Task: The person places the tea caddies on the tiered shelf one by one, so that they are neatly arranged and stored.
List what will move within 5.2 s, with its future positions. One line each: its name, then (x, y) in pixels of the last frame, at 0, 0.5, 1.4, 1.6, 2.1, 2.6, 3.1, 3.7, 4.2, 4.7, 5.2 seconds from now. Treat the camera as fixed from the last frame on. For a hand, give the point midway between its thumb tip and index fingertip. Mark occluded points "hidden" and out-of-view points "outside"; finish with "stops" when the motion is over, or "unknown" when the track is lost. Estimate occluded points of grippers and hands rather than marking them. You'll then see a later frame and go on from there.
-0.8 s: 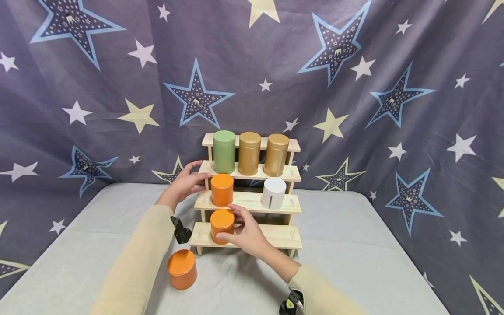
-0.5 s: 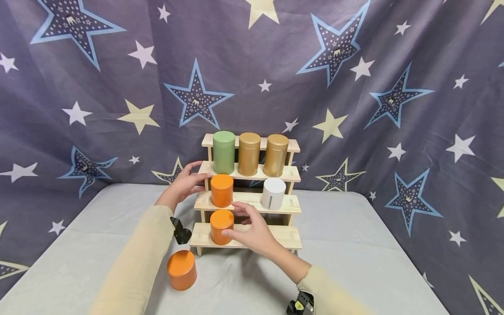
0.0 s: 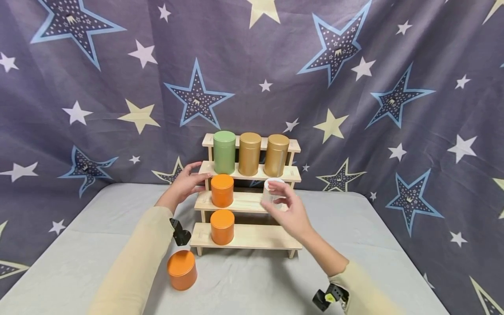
short orange tea caddy: (182, 270) (182, 270) (182, 270) (182, 270) (182, 270) (183, 269) (184, 269) (202, 266) (233, 252) (257, 241) (270, 231)
left hand: (201, 168) (199, 169) (192, 189) (191, 204) (188, 244) (186, 260) (187, 264) (205, 264) (237, 251) (260, 238) (272, 227)
right hand: (260, 193) (290, 172) (286, 174) stops

